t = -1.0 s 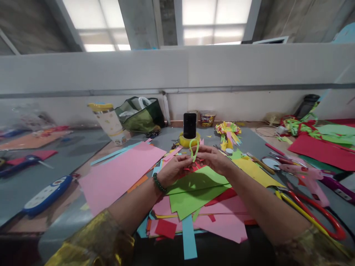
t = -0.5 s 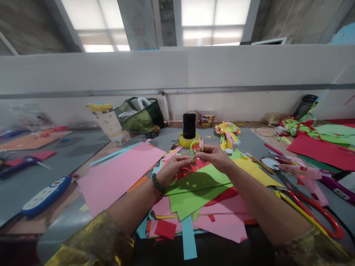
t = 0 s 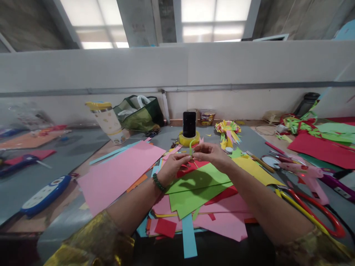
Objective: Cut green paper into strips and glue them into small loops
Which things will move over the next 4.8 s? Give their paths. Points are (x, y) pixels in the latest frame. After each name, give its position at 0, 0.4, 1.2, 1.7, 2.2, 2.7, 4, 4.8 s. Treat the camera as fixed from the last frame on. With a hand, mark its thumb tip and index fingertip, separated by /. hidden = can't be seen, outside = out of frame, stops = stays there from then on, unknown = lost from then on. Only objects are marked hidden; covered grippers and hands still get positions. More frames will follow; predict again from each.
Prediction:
thin green paper strip: (192, 149) (194, 151) (195, 152) (195, 153) (196, 154) (195, 152) (193, 150) (199, 169)
left hand: (196, 158)/(193, 160) (198, 160)/(194, 162) (199, 160)/(196, 164) (199, 163)/(196, 167) (193, 167)/(197, 169) (200, 161)/(197, 166) (199, 159)/(197, 164) (205, 174)/(195, 171)
right hand: (192, 156)/(195, 152) (191, 158)/(195, 156) (194, 155)/(197, 157) (192, 153)/(192, 143) (196, 147)/(196, 155) (197, 144)/(195, 148) (191, 157)/(191, 158) (223, 169)/(223, 167)

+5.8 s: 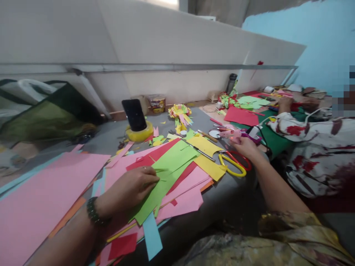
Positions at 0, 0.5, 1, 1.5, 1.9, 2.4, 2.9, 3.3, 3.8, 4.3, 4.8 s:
thin green paper strip: (161, 172) (161, 172) (161, 173) (162, 173) (162, 173) (161, 172) (159, 172) (159, 170) (138, 149) (133, 166) (135, 153)
pink hot glue gun: (234, 137) (187, 167) (173, 171) (177, 172) (183, 172) (240, 128) (238, 136) (235, 139) stops
left hand: (157, 180)/(161, 188) (155, 185)/(160, 192) (152, 185)/(154, 195) (152, 186)/(156, 194) (150, 186)/(156, 193) (155, 178)/(159, 184) (155, 169)/(160, 164) (151, 168)/(156, 171) (139, 153)/(138, 158) (121, 146)/(121, 151) (139, 150)/(135, 154)
right hand: (230, 141)/(235, 147) (197, 176)/(213, 179) (182, 178)/(196, 182) (181, 180)/(201, 185) (186, 181)/(208, 184) (230, 136)/(235, 139) (233, 140)/(241, 145) (211, 153)/(211, 150) (158, 149)/(158, 158) (167, 179)/(147, 168) (149, 162)/(151, 162)

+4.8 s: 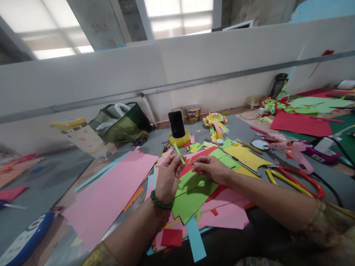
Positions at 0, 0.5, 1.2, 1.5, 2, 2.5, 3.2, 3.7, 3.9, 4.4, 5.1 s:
thin green paper strip: (180, 156) (195, 162) (194, 162) (193, 162) (193, 162) (193, 162) (194, 164) (194, 165) (196, 169) (198, 172) (199, 168)
left hand: (185, 153)/(180, 157) (198, 166)/(195, 166) (198, 164)/(194, 171) (197, 164)/(192, 170) (197, 163)/(192, 168) (199, 164)/(193, 171) (198, 166)/(193, 167) (196, 164)/(193, 169) (198, 166)/(194, 171) (200, 172)/(199, 175) (202, 176)/(199, 177)
right hand: (192, 165)/(191, 165) (193, 162)/(194, 165) (193, 162)/(195, 165) (193, 164)/(195, 167) (193, 164)/(195, 168) (193, 164)/(194, 167) (191, 166)/(199, 171) (193, 167)/(198, 171) (198, 163)/(199, 167) (199, 167)/(199, 168) (199, 163)/(200, 163)

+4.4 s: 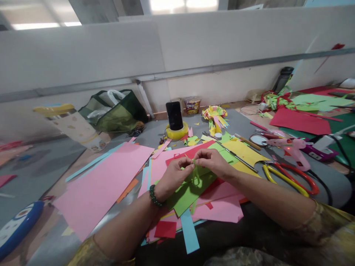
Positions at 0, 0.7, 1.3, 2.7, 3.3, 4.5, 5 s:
thin green paper strip: (195, 166) (196, 163) (200, 177) hidden hidden hidden hidden
left hand: (197, 166)/(195, 169) (199, 170)/(195, 171) (198, 182)/(194, 181) (202, 176)/(196, 174) (192, 163)/(189, 162) (191, 183)/(189, 165) (190, 182)/(190, 166)
right hand: (196, 161)/(196, 162) (196, 157)/(198, 157) (211, 181)/(203, 159) (223, 152)/(221, 148) (231, 138)/(227, 139) (247, 146)/(244, 147) (238, 138)/(239, 138)

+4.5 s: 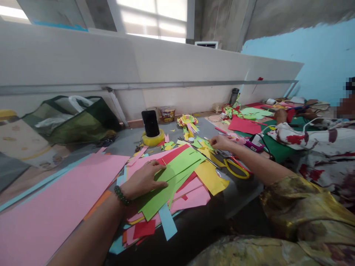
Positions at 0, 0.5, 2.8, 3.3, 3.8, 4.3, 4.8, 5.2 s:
long green paper piece: (176, 165) (176, 165) (176, 165) (169, 173) (167, 161) (153, 160) (155, 156) (172, 129)
large green paper sheet: (164, 191) (164, 191) (164, 191) (164, 191) (164, 191) (164, 191) (164, 191) (167, 181)
left hand: (168, 183)/(166, 168) (168, 183)/(167, 169) (171, 189)/(170, 164) (167, 193)/(164, 174) (140, 146)/(127, 136) (147, 144)/(147, 150) (151, 147)/(153, 150) (171, 190)/(164, 170)
right hand: (213, 147)/(211, 147) (206, 141)/(208, 141) unknown

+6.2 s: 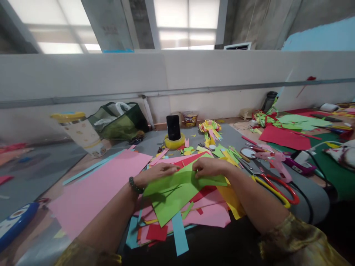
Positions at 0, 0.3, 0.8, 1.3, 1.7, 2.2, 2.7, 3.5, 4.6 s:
long green paper piece: (205, 177) (198, 179) (198, 179) (198, 179) (198, 180) (198, 181) (198, 189) (187, 177) (183, 171)
large green paper sheet: (175, 192) (174, 201) (171, 200) (170, 202) (170, 202) (169, 203) (166, 205) (154, 197) (167, 198)
left hand: (182, 178)/(183, 174) (173, 187)/(184, 171) (176, 190)/(185, 171) (172, 189)/(184, 170) (173, 190)/(184, 171) (173, 189)/(185, 170) (169, 183)/(185, 167) (166, 169)/(172, 167) (161, 174)/(165, 173)
right hand: (196, 178)/(195, 179) (196, 163)/(192, 162) (190, 147)/(189, 145) (192, 145)/(193, 143) (193, 152)/(186, 149) (200, 145)/(195, 141) (191, 161)/(186, 151) (187, 170)/(183, 164) (191, 174)/(186, 159)

